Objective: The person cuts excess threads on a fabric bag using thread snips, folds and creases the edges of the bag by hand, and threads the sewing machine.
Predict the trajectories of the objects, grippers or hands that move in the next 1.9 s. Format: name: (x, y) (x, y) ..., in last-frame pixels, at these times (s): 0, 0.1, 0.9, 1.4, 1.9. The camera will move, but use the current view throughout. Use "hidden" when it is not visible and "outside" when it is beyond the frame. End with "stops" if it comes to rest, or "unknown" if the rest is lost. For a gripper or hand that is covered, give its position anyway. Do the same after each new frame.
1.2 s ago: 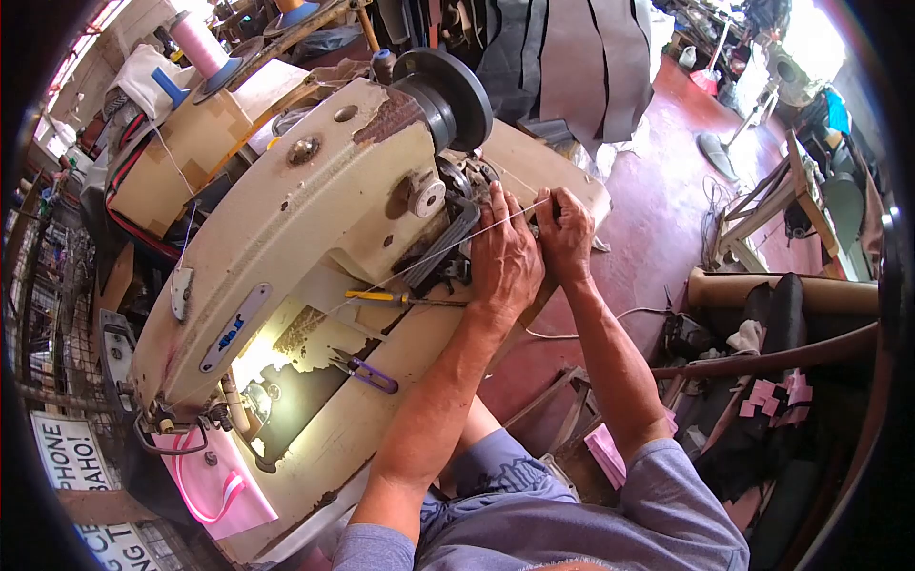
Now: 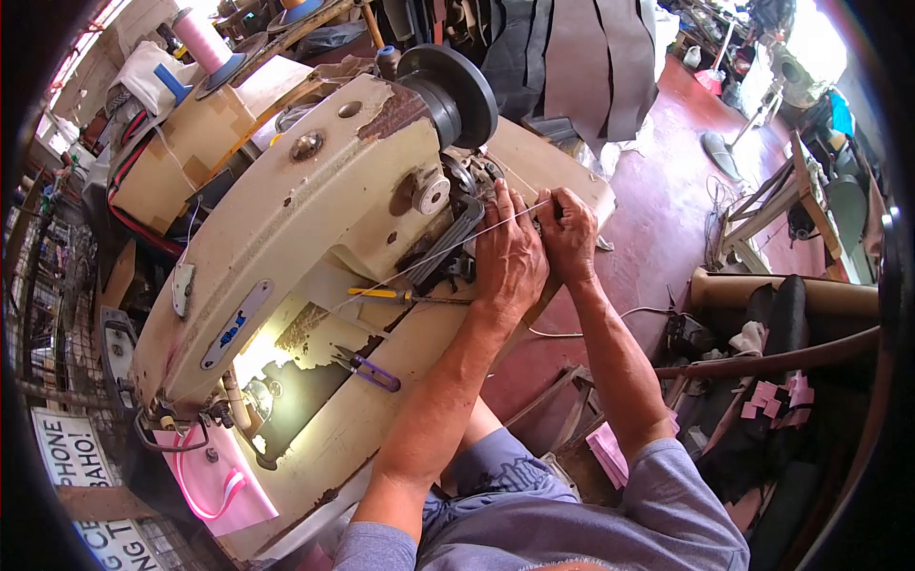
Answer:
thin pale sewing thread: (449, 248) (448, 249) (463, 246) (418, 262) (389, 266)

